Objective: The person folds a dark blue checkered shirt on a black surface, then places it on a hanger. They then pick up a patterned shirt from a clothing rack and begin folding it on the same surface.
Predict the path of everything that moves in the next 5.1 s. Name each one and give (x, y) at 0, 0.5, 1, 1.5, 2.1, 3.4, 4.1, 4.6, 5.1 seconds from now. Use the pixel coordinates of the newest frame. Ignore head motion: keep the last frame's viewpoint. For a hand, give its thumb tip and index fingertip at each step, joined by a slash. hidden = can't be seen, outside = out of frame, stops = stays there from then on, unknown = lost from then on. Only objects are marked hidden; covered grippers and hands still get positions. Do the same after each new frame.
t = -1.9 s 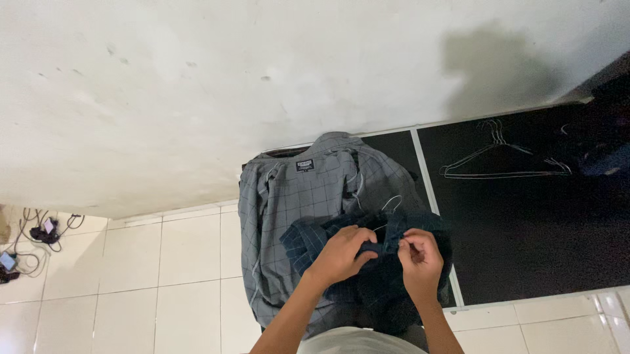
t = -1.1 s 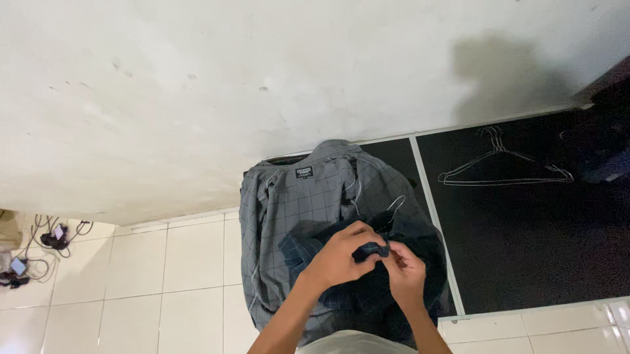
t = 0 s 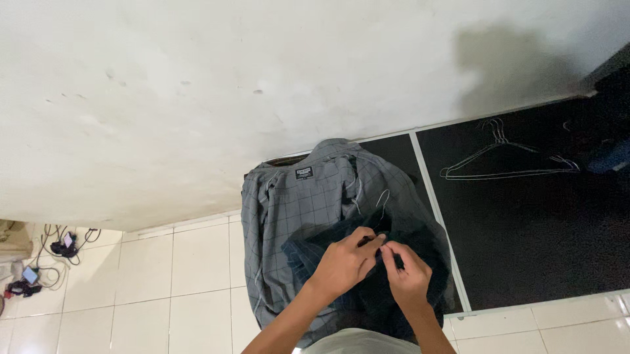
wire hanger: (384, 200) (387, 200) (395, 214) (379, 207) (384, 212) hidden hidden hidden hidden
left hand: (374, 258)/(382, 240) (376, 251)/(382, 239) (355, 229)/(361, 232) (348, 224)/(357, 227) (342, 219)/(351, 223) (359, 243)/(358, 244) (358, 238)/(359, 239) (359, 244)/(360, 247) (355, 246)/(360, 251)
right hand: (385, 247)/(389, 243) (385, 247)/(389, 243) (374, 254)/(376, 250) (368, 247)/(379, 235) (375, 243)/(377, 233) (371, 241)/(366, 237) (372, 232)/(367, 233) (367, 235)/(364, 236) (362, 241)/(360, 238)

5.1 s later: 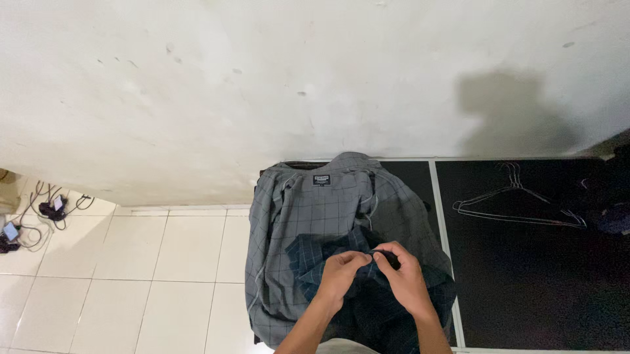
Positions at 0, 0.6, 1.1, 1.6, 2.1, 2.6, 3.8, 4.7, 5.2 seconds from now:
left hand: (367, 257)/(370, 263) (369, 261)/(369, 266) (371, 260)/(367, 255) (369, 254)/(367, 246) (372, 265)/(368, 260) (366, 257)/(369, 260) (372, 260)/(373, 264) stops
right hand: (375, 253)/(374, 250) (377, 259)/(373, 255) (379, 254)/(375, 250) (377, 257)/(373, 249) (395, 245)/(391, 240) (379, 264)/(381, 244) (382, 259)/(379, 263) (384, 261)/(382, 262) (383, 265)/(383, 263)

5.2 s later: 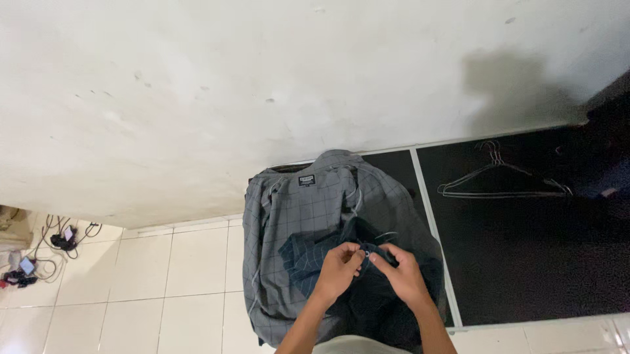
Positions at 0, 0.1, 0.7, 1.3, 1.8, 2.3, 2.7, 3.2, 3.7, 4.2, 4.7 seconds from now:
dark blue checkered shirt: (367, 279) (371, 277) (382, 274) (378, 278) (375, 277) (379, 276) (380, 277) (379, 276) (379, 277) (379, 271) (377, 269)
wire hanger: (387, 235) (390, 236) (394, 231) (390, 236) (388, 237) (387, 235) (387, 235) (385, 238) (386, 227) (386, 217) (387, 207)
left hand: (364, 251)/(365, 255) (368, 252)/(369, 256) (376, 262)/(375, 263) (370, 266)/(370, 265) (367, 258)/(366, 260) (370, 256)/(367, 255) (373, 258)/(369, 255) (372, 266)/(366, 259) (370, 273)/(366, 266) (367, 260)/(369, 263) (373, 265)/(374, 264)
right hand: (372, 257)/(372, 256) (376, 257)/(375, 257) (384, 258)/(383, 258) (381, 262)/(380, 262) (379, 258)/(378, 259) (378, 255)/(378, 258) (377, 254)/(381, 258) (380, 247)/(383, 251) (393, 241)/(393, 243) (401, 247)/(415, 231) (382, 266)/(380, 265)

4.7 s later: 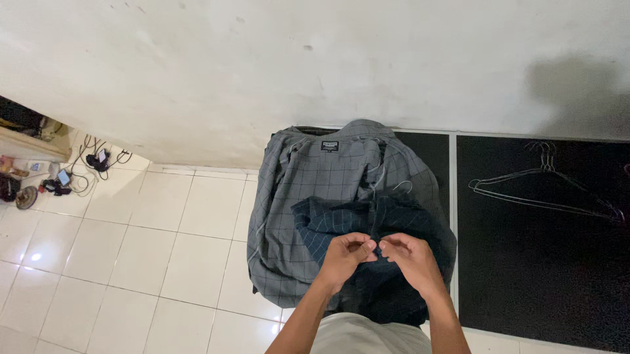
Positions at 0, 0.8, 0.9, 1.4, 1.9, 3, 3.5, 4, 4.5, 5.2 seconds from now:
left hand: (373, 242)/(375, 242) (371, 242)/(371, 244) (371, 243)/(369, 244) (370, 243)/(369, 244) (372, 244)/(373, 241) (369, 252)/(365, 245) (368, 256)/(363, 251) (365, 248)/(368, 251) (373, 232)/(377, 235) (375, 239)/(376, 241)
right hand: (383, 246)/(381, 244) (382, 244)/(379, 247) (381, 244)/(379, 247) (380, 244)/(379, 246) (381, 243)/(380, 245) (390, 236)/(386, 244) (392, 234)/(388, 240) (389, 237)/(388, 234) (380, 240)/(382, 236) (387, 243)/(383, 242)

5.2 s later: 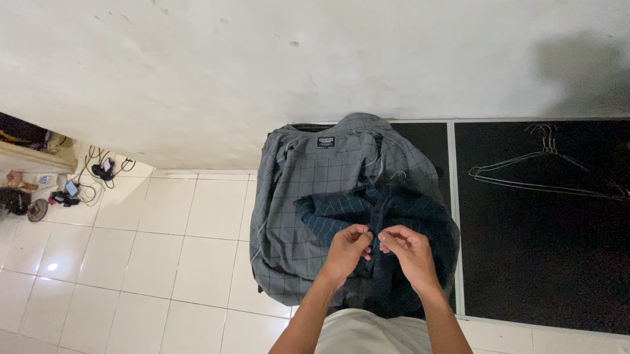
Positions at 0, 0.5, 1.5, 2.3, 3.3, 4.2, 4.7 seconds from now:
dark blue checkered shirt: (378, 241) (378, 239) (377, 240) (376, 227) (392, 228) (389, 229) (391, 211)
left hand: (371, 234)/(372, 235) (371, 236)/(371, 237) (369, 247)/(365, 239) (361, 246)/(362, 242) (369, 254)/(365, 242) (372, 255)/(371, 255) (376, 196)/(379, 193)
right hand: (383, 237)/(379, 236) (382, 235)/(380, 236) (383, 231)/(383, 232) (367, 248)/(370, 241) (377, 254)/(374, 255) (383, 254)/(380, 255) (391, 195)/(387, 191)

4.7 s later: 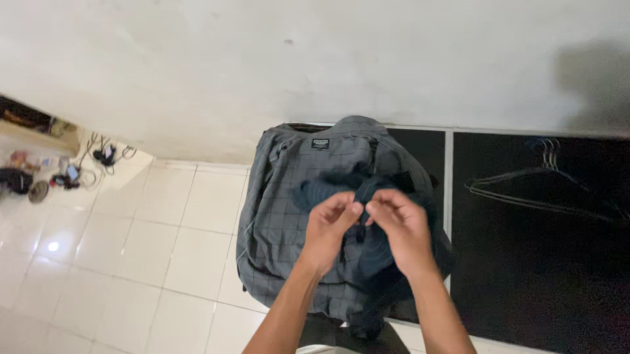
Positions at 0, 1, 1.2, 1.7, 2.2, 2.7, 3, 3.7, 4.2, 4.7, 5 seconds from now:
dark blue checkered shirt: (371, 226) (350, 215) (350, 215) (357, 221) (361, 223) (354, 218) (353, 219) (360, 225) (361, 223) (358, 223) (356, 224)
left hand: (357, 210)/(361, 206) (341, 254)/(344, 256) (340, 252)/(342, 254) (336, 256)/(341, 255) (336, 258)/(336, 262) (331, 256)/(332, 257) (329, 256)/(331, 256) (334, 257)/(334, 257) (332, 259)/(334, 256) stops
right hand: (373, 209)/(370, 204) (353, 256)/(353, 257) (352, 256)/(352, 256) (354, 257)/(350, 260) (346, 261)/(345, 265) (343, 257)/(342, 260) (343, 259)/(341, 261) (342, 259)/(340, 262) (345, 256)/(342, 260) (340, 258)/(339, 261) (340, 257)/(338, 261)

